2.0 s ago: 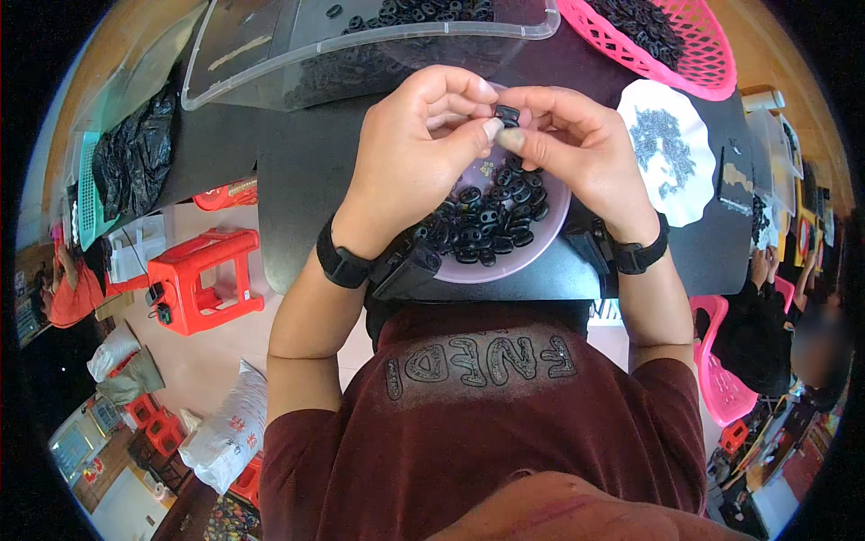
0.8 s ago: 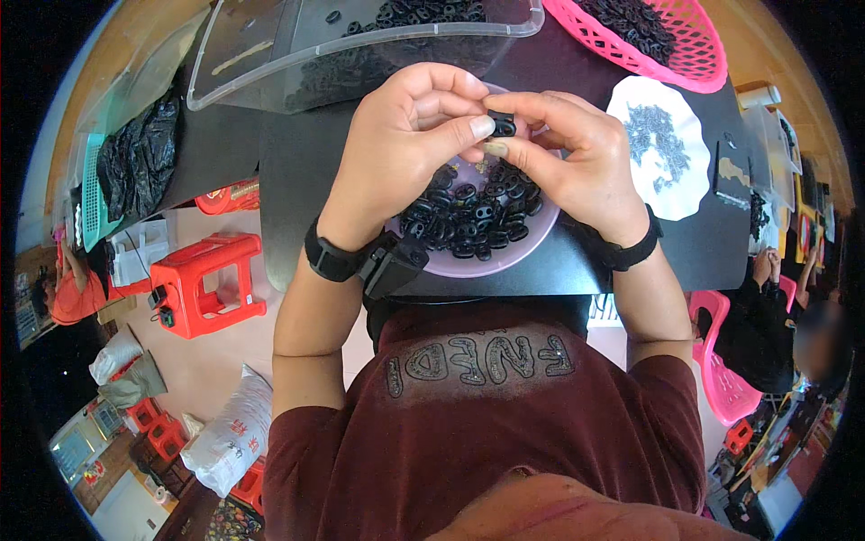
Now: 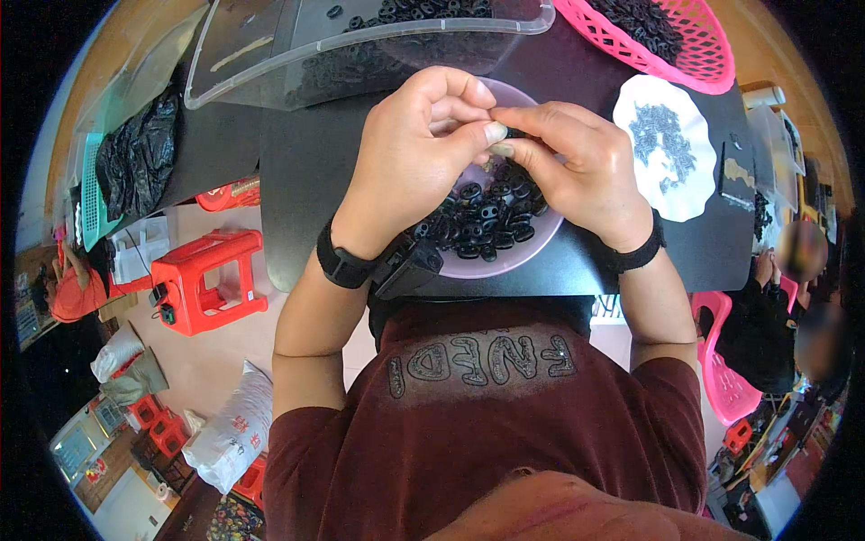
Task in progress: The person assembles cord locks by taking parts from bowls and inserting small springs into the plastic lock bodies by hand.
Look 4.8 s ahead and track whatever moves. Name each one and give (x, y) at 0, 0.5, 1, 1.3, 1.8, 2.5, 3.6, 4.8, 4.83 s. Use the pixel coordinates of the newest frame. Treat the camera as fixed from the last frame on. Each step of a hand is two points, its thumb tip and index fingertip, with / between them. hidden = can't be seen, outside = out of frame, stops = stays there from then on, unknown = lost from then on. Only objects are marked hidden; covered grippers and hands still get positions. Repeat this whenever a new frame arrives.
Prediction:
black plastic cord lock: (514, 133) (515, 127) (693, 29) hidden hidden hidden hidden hidden hidden
left hand: (493, 128)/(484, 99) (496, 122)/(488, 97) (472, 92)/(467, 73) (477, 93)/(474, 77) (485, 99)/(483, 87) (453, 129)/(463, 111) (462, 145)/(468, 129) (486, 116)/(493, 92) (487, 116)/(494, 92)
right hand: (511, 145)/(507, 119) (512, 141)/(510, 111) (696, 41)/(713, 6) (709, 110)/(710, 105) (666, 137)/(668, 138) (601, 105)/(593, 79) (541, 120)/(532, 102) (529, 115)/(512, 102) (530, 113)/(513, 100)

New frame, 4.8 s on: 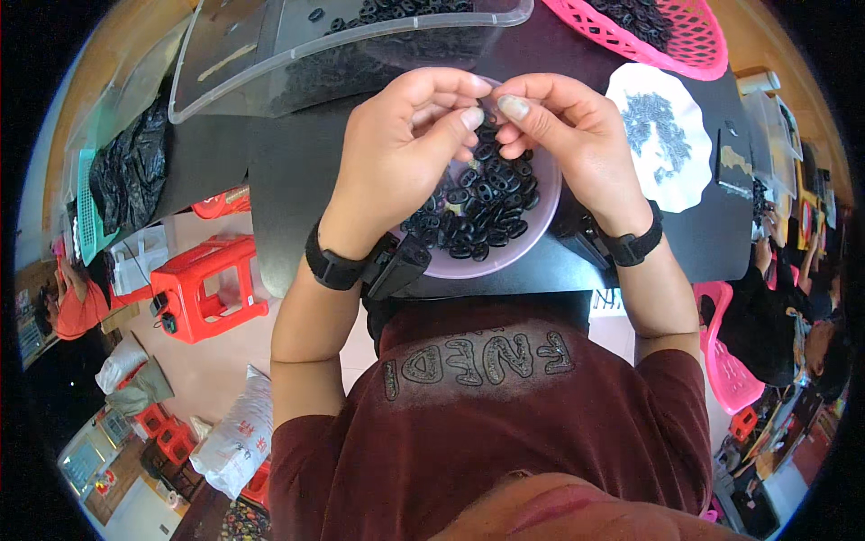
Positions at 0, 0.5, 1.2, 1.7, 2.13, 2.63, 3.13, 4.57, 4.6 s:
black cord lock plunger: (484, 111) (484, 114) (486, 114) (491, 107) (506, 87) (532, 94) (521, 98) (509, 104) (509, 103)
small metal spring: (492, 100) (488, 105) (489, 104) (496, 96) (498, 92) (533, 81) (521, 84) (499, 98) (499, 98)
left hand: (469, 114)/(475, 89) (473, 118)/(469, 94) (476, 115)/(475, 111) (468, 108)/(470, 110) (467, 101)/(462, 91) (438, 144)/(442, 128) (442, 163)/(439, 148) (489, 146)/(494, 125) (489, 145)/(495, 123)
right hand: (512, 109)/(494, 96) (510, 107)/(492, 95) (509, 103)/(491, 93) (518, 99)/(498, 86) (524, 99)/(510, 81) (559, 90)/(544, 81) (545, 92)/(529, 81) (524, 103)/(503, 87) (525, 101)/(503, 86)

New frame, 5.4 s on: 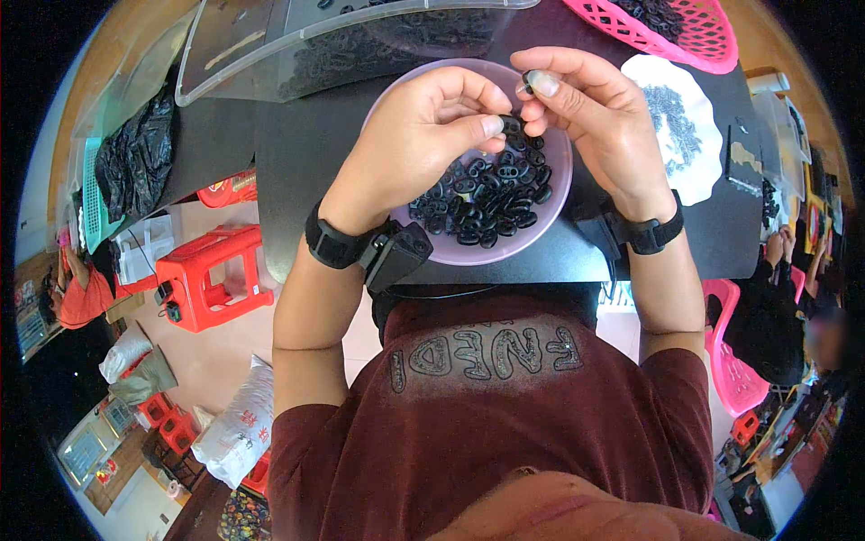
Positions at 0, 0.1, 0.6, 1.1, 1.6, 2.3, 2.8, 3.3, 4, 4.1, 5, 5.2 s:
black cord lock plunger: (530, 83) (525, 85) (517, 108) (509, 117) hidden hidden hidden hidden hidden hidden hidden hidden
black plastic cord lock body: (506, 123) (509, 124) (505, 127) (504, 127) (505, 103) (513, 112) hidden hidden hidden hidden hidden hidden
left hand: (501, 124)/(505, 110) (501, 126)/(503, 109) (502, 134)/(497, 114) (503, 136)/(498, 118) (489, 108)/(477, 96) (493, 107)/(482, 96) (484, 88)/(478, 74) (493, 95)/(488, 86) (462, 91)/(462, 82) (462, 103)/(462, 92) (460, 136)/(458, 124) (458, 136)/(457, 127)
right hand: (546, 82)/(521, 60) (547, 85)/(524, 65) (533, 106)/(520, 95) (522, 115)/(512, 107) (510, 127)/(502, 87) (516, 126)/(509, 99) (707, 35)/(717, 9) (684, 132)/(680, 127) (690, 125)/(685, 114) (691, 124)/(682, 109) (657, 45)/(658, 37) (689, 73)/(691, 65)

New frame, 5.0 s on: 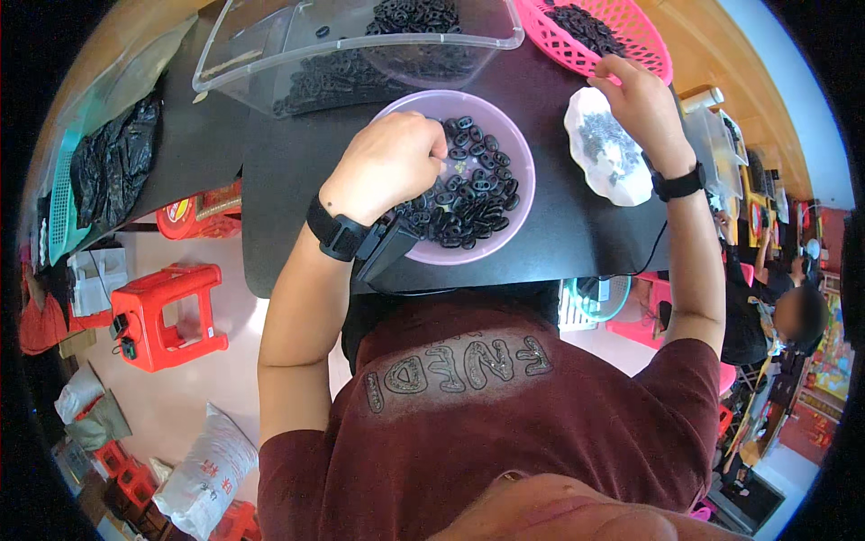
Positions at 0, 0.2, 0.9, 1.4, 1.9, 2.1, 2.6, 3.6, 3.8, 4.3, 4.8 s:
black cord lock plunger: hidden hidden hidden hidden hidden (469, 119) (473, 130) (468, 118) (471, 125) (503, 91) (497, 91)
small metal spring: hidden hidden hidden hidden (460, 120) (473, 110) (472, 119) (470, 107) (473, 105) (480, 101) (487, 97)
left hand: (436, 161)/(434, 151) (434, 161)/(432, 153) (430, 153)/(430, 138) (433, 168)/(430, 166) (456, 125)/(456, 115) (458, 118)/(457, 107) (461, 129)/(459, 114) (452, 118)/(446, 110) (457, 116)/(450, 107) (452, 159)/(454, 142) (465, 155)/(459, 142)
right hand: (602, 79)/(603, 72) (627, 99)/(629, 92) (614, 111)/(618, 102) (514, 121)/(512, 113) (478, 122)/(471, 115) (489, 111)/(477, 108) (490, 113)/(473, 108) (491, 115)/(479, 100) (489, 131)/(480, 105) (503, 101)/(491, 83) (510, 95)/(490, 81)

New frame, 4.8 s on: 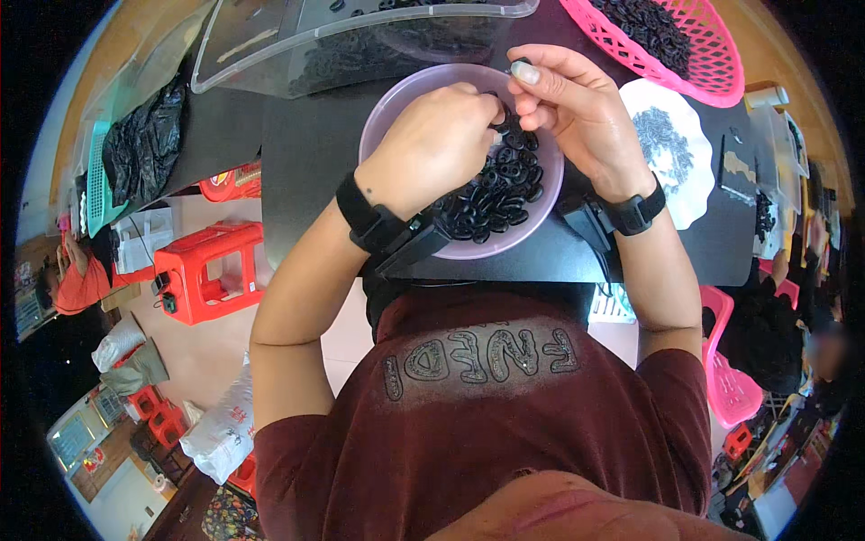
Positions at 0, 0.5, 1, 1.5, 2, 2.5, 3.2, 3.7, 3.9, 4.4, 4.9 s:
black cord lock plunger: (520, 65) (515, 69) (509, 82) (509, 92) (503, 97) (502, 99) hidden hidden hidden hidden hidden
black plastic cord lock body: hidden hidden (489, 101) (497, 112) (497, 115) (498, 114) (495, 95) (497, 102) (496, 103) (651, 49) hidden
small metal spring: (508, 72) (504, 77) (500, 81) (501, 98) hidden hidden hidden hidden hidden hidden hidden
left hand: (491, 134)/(486, 119) (495, 134)/(497, 119) (483, 103)/(487, 92) (484, 108)/(488, 91) (482, 114)/(486, 93) (485, 115)/(485, 96) (475, 101)/(470, 90) (480, 100)/(459, 93) (478, 101)/(454, 94) (479, 91)/(475, 77) (488, 98)/(485, 90)
right hand: (534, 70)/(513, 53) (539, 65)/(513, 50) (524, 77)/(501, 66) (525, 85)/(505, 71) (520, 89)/(501, 79) (516, 93)/(502, 85) (503, 108)/(493, 86) (503, 117)/(500, 89) (503, 118)/(501, 93) (638, 63)/(650, 37) (682, 162)/(680, 161)

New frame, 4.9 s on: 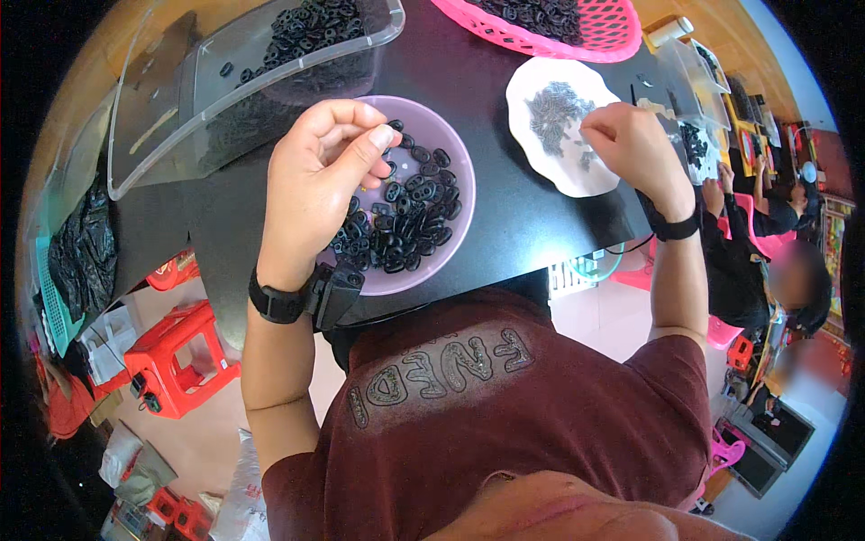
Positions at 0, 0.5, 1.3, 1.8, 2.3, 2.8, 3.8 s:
left hand: (383, 129)/(379, 121) (389, 138)/(384, 130) (375, 176)/(387, 151) (375, 179)/(382, 162) (366, 176)/(372, 162) (379, 188)/(375, 182) (369, 183)/(371, 167)
right hand: (596, 127)/(593, 125) (580, 121)/(580, 122) (412, 123)/(405, 114) (406, 121)/(402, 115) (735, 349)/(716, 289) unknown

